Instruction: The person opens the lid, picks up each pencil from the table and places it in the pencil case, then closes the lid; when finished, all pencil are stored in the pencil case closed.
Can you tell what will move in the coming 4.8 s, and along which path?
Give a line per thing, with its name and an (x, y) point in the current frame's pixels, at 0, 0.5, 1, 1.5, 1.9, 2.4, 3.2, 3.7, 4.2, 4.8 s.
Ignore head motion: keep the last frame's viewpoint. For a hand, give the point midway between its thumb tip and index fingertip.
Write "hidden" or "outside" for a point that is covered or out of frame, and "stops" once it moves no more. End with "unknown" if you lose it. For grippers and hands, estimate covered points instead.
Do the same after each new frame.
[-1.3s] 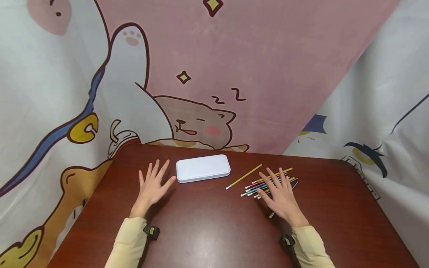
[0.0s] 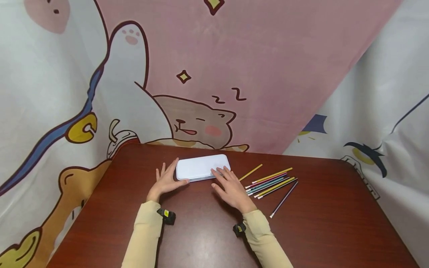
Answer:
white pencil case: (203, 168) (201, 168) (199, 169) (199, 171) (198, 172) (197, 173) (198, 174) (199, 176) (198, 175) (200, 171)
right hand: (217, 178) (208, 175) (208, 173) (208, 173) (207, 174) (207, 174) (216, 175) (224, 172) (225, 161) (228, 151)

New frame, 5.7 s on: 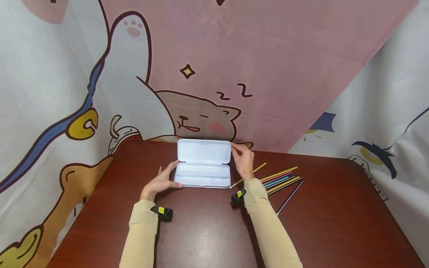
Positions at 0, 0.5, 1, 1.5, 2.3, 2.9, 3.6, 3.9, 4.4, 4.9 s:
dark purple pencil: (290, 199) (290, 199) (290, 199) (290, 199) (287, 199) (282, 196) (263, 192) (255, 188) (242, 180) (227, 175)
right hand: (236, 146) (235, 150) (242, 157) (273, 167) (302, 191) (300, 195) (284, 191) (276, 188) (262, 179) (247, 174)

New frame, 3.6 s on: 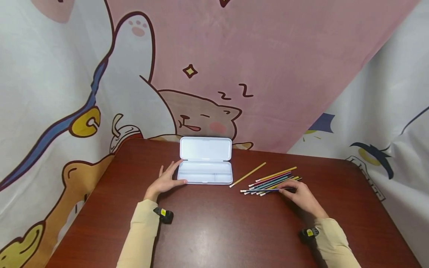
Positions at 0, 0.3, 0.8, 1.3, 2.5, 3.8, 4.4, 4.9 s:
dark purple pencil: (263, 191) (255, 187) (242, 179) (228, 174) (203, 171) (206, 168) stops
right hand: (283, 190) (275, 187) (262, 179) (247, 173) (221, 170) (237, 169) (265, 177) (286, 177)

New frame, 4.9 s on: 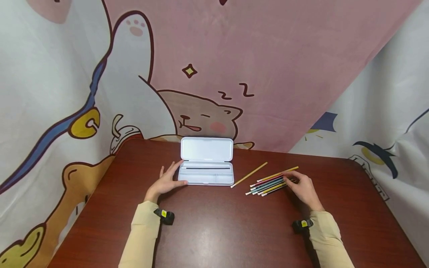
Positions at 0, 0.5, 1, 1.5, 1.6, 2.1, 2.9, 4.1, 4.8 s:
black pencil: (282, 188) (282, 188) (282, 187) (279, 190) (277, 191) (273, 190) (261, 176) (226, 172) (208, 170)
right hand: (288, 177) (303, 178) (306, 182) (301, 186) (300, 188) (299, 190) (289, 182) (251, 173) (231, 169)

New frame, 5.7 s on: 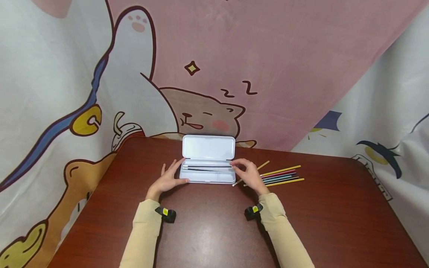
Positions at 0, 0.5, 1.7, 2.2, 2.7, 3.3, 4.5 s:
yellow pencil: (281, 182) (281, 182) (281, 182) (280, 183) (279, 185) (276, 188) (253, 177)
right hand: (236, 166) (254, 169) (297, 177) (306, 179) (304, 182) (299, 188) (277, 179)

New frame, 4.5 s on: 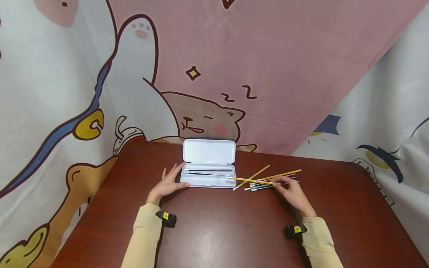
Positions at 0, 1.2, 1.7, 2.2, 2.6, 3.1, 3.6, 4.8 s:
yellow pencil: (253, 181) (227, 174) (215, 174) (208, 173) stops
right hand: (277, 183) (247, 173) (237, 174) (230, 174) (233, 173) (245, 175) (260, 177) (292, 182)

